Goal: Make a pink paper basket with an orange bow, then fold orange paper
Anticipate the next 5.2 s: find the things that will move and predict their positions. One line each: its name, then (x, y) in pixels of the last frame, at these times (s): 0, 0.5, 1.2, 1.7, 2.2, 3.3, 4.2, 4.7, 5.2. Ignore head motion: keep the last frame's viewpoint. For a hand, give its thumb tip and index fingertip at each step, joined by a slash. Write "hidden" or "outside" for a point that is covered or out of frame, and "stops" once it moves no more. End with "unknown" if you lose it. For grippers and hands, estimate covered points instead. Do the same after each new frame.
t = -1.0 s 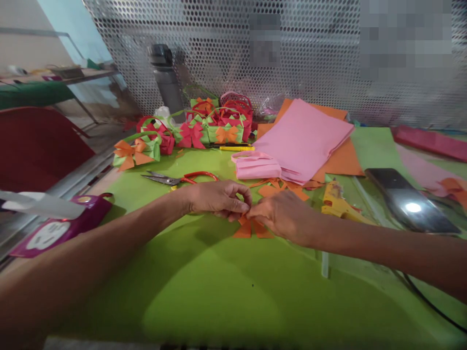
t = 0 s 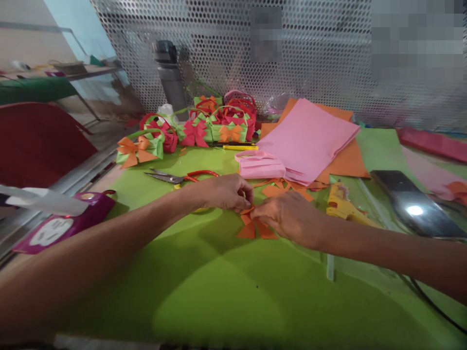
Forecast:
left hand: (248, 210)/(247, 210) (247, 211)/(249, 214) (250, 210)/(251, 214) (251, 210)/(253, 216) (247, 209)/(254, 215) (247, 202)/(252, 209) (252, 235)/(250, 223) (250, 254)/(254, 225) (247, 248)/(251, 223)
right hand: (264, 216)/(250, 221) (265, 215)/(257, 220) (266, 214)/(263, 214) (265, 213)/(262, 213) (266, 215)/(258, 222) (265, 216)/(259, 223) (267, 216)/(263, 224) (266, 217)/(260, 223) (282, 203)/(279, 205)

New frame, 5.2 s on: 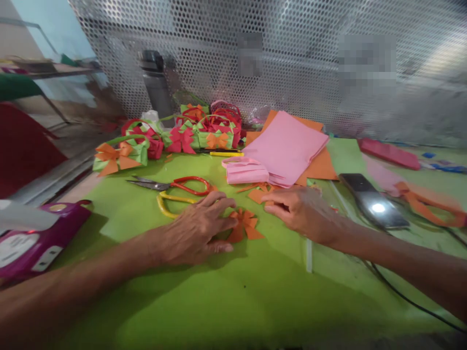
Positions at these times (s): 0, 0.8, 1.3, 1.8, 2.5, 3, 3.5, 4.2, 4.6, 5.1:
yellow hot glue gun: (315, 192) (315, 192) (326, 202) (288, 181) (234, 184) (214, 186) (227, 179) (226, 188) (244, 194) (224, 206)
left hand: (234, 251)/(237, 227) (225, 233)/(238, 221) (228, 242)/(237, 223) (229, 244)/(236, 223) (232, 248)/(238, 224) (233, 248)/(238, 225) (232, 249)/(237, 225) (231, 248)/(236, 225) (228, 245)/(237, 225) (231, 245)/(230, 234)
right hand: (266, 206)/(263, 208) (317, 202)/(317, 193) (332, 213)/(329, 201) (294, 201)/(303, 207) unknown

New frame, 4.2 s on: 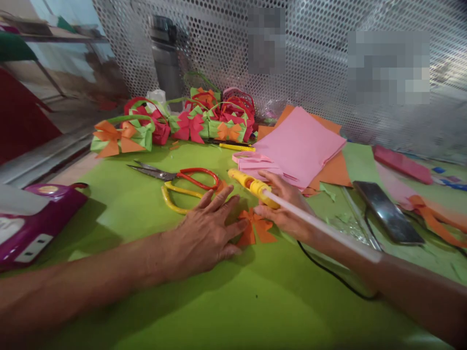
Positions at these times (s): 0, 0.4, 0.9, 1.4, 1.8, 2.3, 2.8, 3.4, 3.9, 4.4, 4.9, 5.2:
yellow hot glue gun: (254, 187) (296, 202) (268, 213) (265, 214) (278, 195) (242, 189) (239, 189) (242, 187) (283, 188) (312, 208) (301, 222) (297, 221)
left hand: (240, 250)/(247, 225) (238, 246)/(247, 225) (242, 247)/(240, 234) (242, 250)/(251, 224) (242, 249)/(247, 224) (241, 248)/(247, 221) (241, 248)/(246, 221) (240, 247)/(246, 221) (249, 259)/(247, 222) (254, 262)/(244, 224) (248, 254)/(244, 223) (248, 256)/(244, 223)
right hand: (255, 208)/(256, 172) (274, 216)/(283, 176) (262, 227)/(266, 186) (260, 224)/(265, 181) (264, 213)/(274, 168) (253, 209)/(243, 171) (251, 208)/(237, 179) (248, 207)/(241, 179) (277, 207)/(281, 204) (310, 229)/(303, 227) (301, 248)/(313, 257) (297, 242)/(307, 252)

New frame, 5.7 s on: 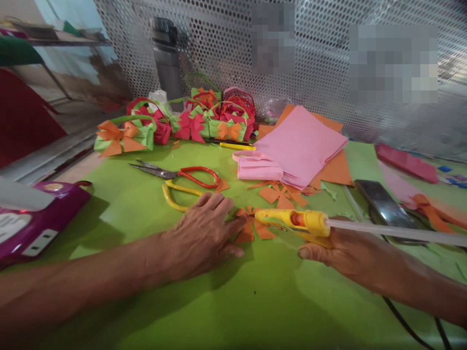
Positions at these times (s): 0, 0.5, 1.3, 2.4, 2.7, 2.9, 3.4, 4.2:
right hand: (296, 244)/(291, 231) (297, 247)/(297, 239) (296, 247)/(294, 240) (295, 244)/(294, 236) (295, 245)/(302, 248) (294, 246)/(297, 240) (298, 245)/(297, 239) (297, 251)/(309, 258)

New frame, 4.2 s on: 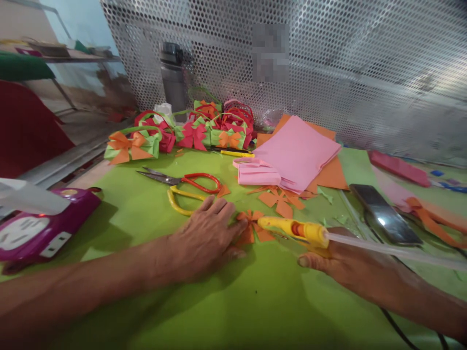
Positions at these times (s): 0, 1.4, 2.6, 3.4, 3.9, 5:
yellow hot glue gun: (298, 231) (329, 208) stops
right hand: (296, 251)/(308, 259) (284, 232)/(275, 223) (262, 219)/(265, 225) (263, 218)/(265, 225) (262, 218)/(265, 224) (260, 218)/(261, 221)

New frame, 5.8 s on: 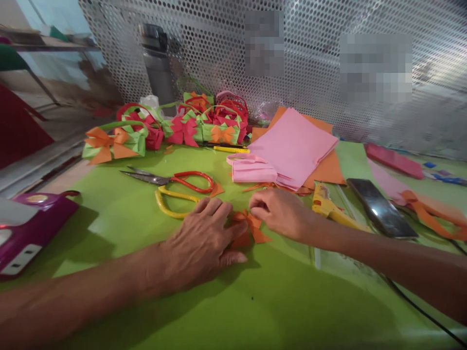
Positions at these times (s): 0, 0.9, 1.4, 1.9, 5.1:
left hand: (252, 262)/(242, 230) (251, 264)/(243, 229) (252, 265)/(245, 229) (251, 264)/(240, 233) (240, 258)/(230, 241)
right hand: (256, 210)/(253, 217) (253, 214)/(247, 218) (251, 217)/(254, 223) (255, 220)/(257, 226) (257, 220)/(256, 228)

